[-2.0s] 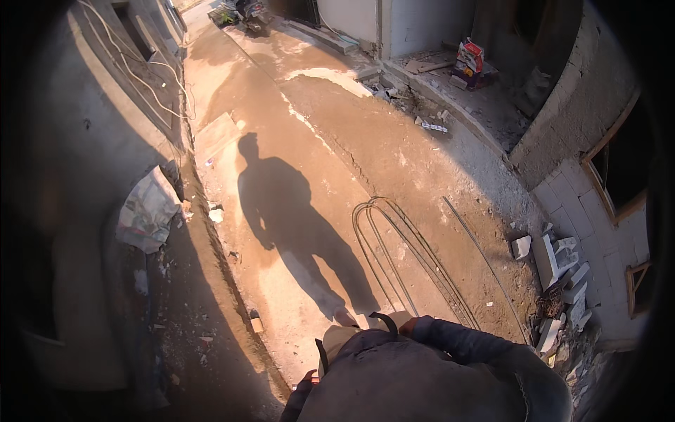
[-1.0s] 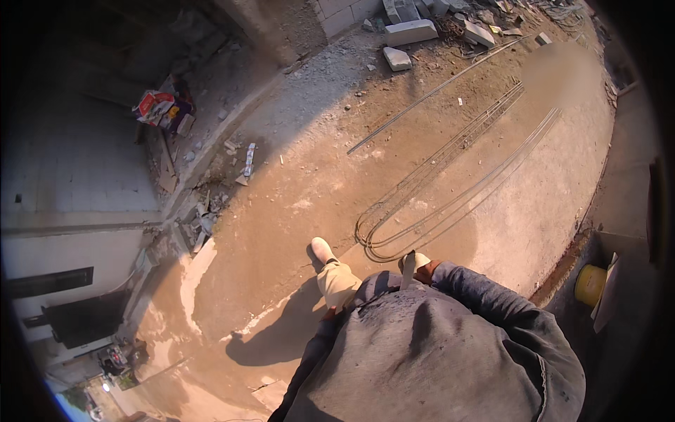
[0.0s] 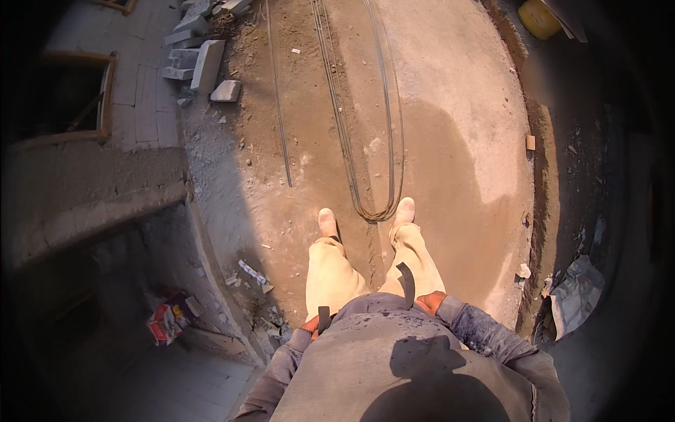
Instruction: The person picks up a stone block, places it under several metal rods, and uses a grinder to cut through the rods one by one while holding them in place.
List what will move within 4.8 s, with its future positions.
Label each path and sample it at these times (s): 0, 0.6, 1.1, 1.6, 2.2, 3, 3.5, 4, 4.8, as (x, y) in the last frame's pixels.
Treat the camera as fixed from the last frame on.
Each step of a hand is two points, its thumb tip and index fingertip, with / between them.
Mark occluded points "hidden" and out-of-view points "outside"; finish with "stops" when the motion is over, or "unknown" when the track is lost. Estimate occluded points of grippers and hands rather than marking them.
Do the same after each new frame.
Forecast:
bundle of bent metal rods: (348, 158) (348, 158) (368, 213) (367, 213) (365, 213) (411, 215) (402, 211) (410, 216) (408, 215)
left hand: (324, 317)/(327, 314) (334, 276)/(329, 258) (333, 277)/(329, 264) (330, 278)/(327, 267) (326, 279)/(323, 269) (329, 279)/(327, 270) stops
right hand: (415, 304)/(418, 306) (382, 236)/(385, 231) (363, 218)/(372, 211) (361, 214)/(366, 214) (362, 214)/(362, 213) (414, 216)/(414, 215) (405, 216)/(406, 209) (425, 215)/(425, 211) (416, 218)/(416, 216)

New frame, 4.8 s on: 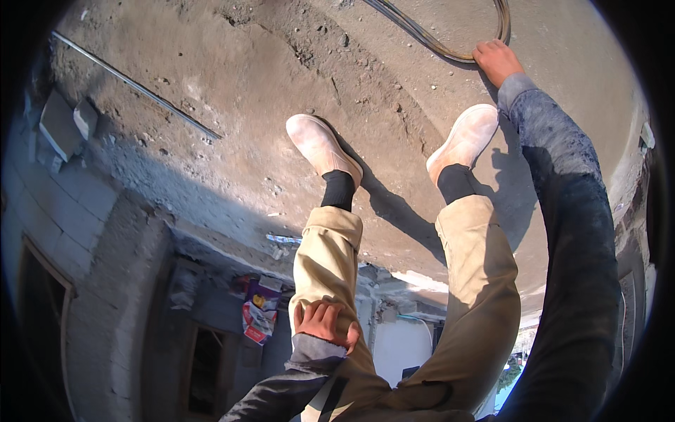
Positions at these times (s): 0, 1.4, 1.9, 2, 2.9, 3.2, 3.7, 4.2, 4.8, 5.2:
left hand: (355, 326)/(341, 307) (265, 305)/(259, 278) (161, 250)/(164, 229) (111, 227)/(125, 207) unknown
right hand: (485, 58)/(481, 53) (587, 336)/(605, 306) (523, 335)/(557, 248) (564, 178)/(559, 130) unknown

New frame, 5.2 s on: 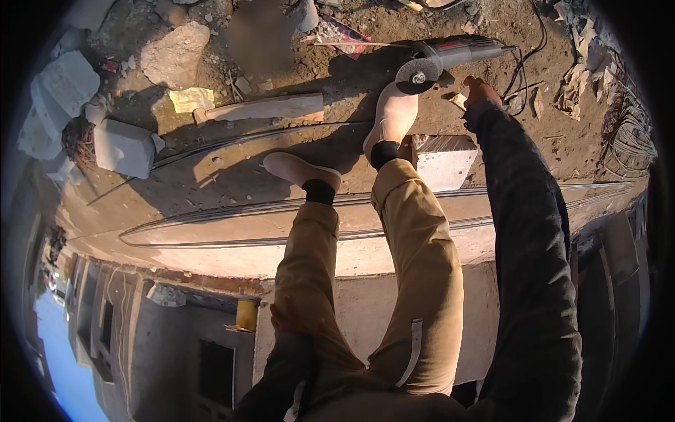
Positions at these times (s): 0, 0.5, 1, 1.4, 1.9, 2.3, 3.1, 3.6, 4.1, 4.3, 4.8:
white square stone block: (445, 162) (435, 168) (440, 187) (413, 197) (249, 287) (288, 321) (335, 328) (299, 318) (231, 312) (231, 310) (214, 311)
gray angle grinder: (448, 59) (448, 59) (448, 59) (448, 59) (430, 67) (473, 158) (385, 320) (204, 302) (152, 286) (147, 265) (135, 280)
left hand: (325, 322)/(286, 295) (330, 328)/(296, 299) (337, 283)/(323, 249) (384, 234)/(373, 165) (257, 312)/(222, 300) (305, 334)/(278, 328) (350, 326)/(342, 325) (301, 315)/(301, 310) (237, 312)/(244, 311) (238, 311)/(246, 309) (215, 311)/(228, 312)
right hand: (471, 109)/(468, 88) (452, 176)/(450, 142) (460, 204)/(458, 175) (452, 226)/(448, 162) (453, 81)/(446, 57) (487, 201)/(500, 181) (368, 329)/(371, 285) (209, 327)/(193, 298) (176, 297)/(167, 278) (166, 277)/(160, 260) (142, 289)/(137, 277)

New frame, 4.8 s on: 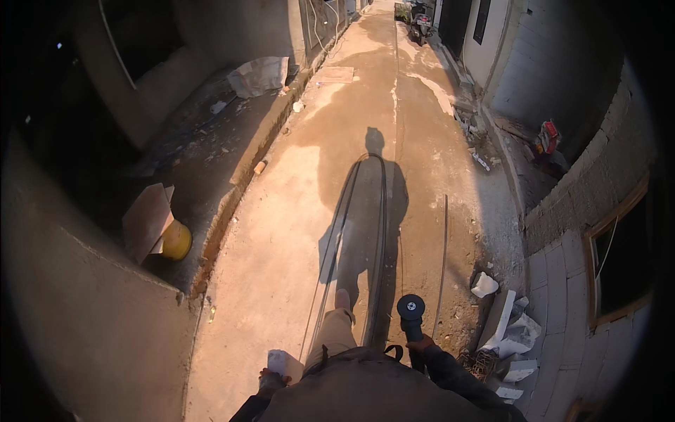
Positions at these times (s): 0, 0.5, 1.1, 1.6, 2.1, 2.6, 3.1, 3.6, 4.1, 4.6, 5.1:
bundle of bent metal rods: (343, 222) (343, 222) (343, 222) (343, 222) (343, 222) (343, 222) (343, 222) (343, 222) (343, 222) (343, 222) (391, 167)
white square stone block: (284, 366) (299, 200) (321, 119) (355, 81) (411, 73) (465, 99) (456, 133) (453, 130) (451, 139) (410, 140) (380, 126)
gray angle grinder: (412, 325) (389, 194) (390, 118) (415, 84) (452, 102) (457, 139) (444, 189) (448, 192) (445, 186) stops
left hand: (291, 381)/(266, 372) (292, 214)/(273, 212) (306, 125)/(302, 132) (342, 84)/(339, 91) (415, 87)/(417, 88) (464, 99)/(471, 103) (453, 123)/(455, 130) (455, 113)/(451, 114) (458, 133)/(459, 138) (421, 146)/(421, 153) (387, 157)/(382, 162)
right hand: (405, 347)/(413, 341) (382, 210)/(388, 205) (389, 125)/(397, 123) (411, 91)/(423, 92) (439, 97)/(448, 108) (448, 131)/(450, 143) (449, 181)/(442, 188) (441, 185)/(438, 192) (437, 134)/(436, 139) (407, 131)/(401, 138) (382, 120)/(384, 123)

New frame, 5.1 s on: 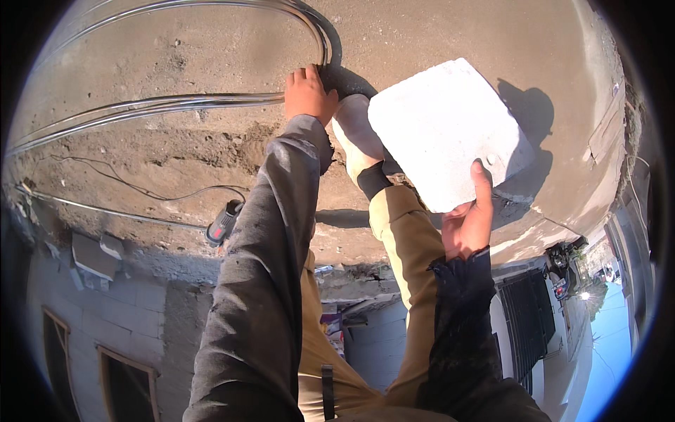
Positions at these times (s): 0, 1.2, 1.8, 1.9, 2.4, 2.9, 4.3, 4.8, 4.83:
bundle of bent metal rods: (269, 98) (255, 186) (276, 138) (278, 131) (283, 120) (278, 102) (49, 308) stops
white square stone block: (448, 135) (318, 83) (213, 69) stops
left hand: (330, 89)/(312, 68) (319, 169)/(316, 161) (328, 125)/(327, 117) (328, 117)/(325, 110) (338, 99)/(337, 92) (335, 86)/(330, 74) (257, 407)/(249, 389) outside/(250, 407) outside/(251, 407)
right hand: (478, 165)/(467, 156) (377, 94)/(399, 59) (356, 222)/(361, 193) (345, 225)/(350, 201) (341, 209)/(346, 189) (340, 204)/(345, 185) (424, 415)/(427, 402) outside outside

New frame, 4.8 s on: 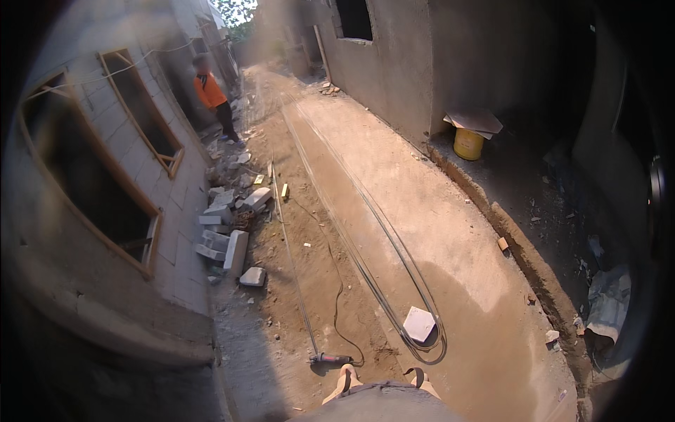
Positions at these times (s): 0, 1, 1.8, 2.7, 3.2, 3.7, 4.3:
gray angle grinder: (331, 360) (331, 360) (331, 360) (331, 359) (336, 336) (446, 325) (481, 358)
left hand: (344, 381)/(344, 375) (336, 413)/(338, 408) outside (329, 353)/(328, 355) (336, 338)/(331, 335) (427, 343)/(428, 331) (453, 384)/(460, 362)
right hand: (431, 373)/(431, 371) outside outside (439, 357)/(437, 354) (438, 333)/(436, 328) (430, 344)/(438, 332) (474, 360)/(476, 353)

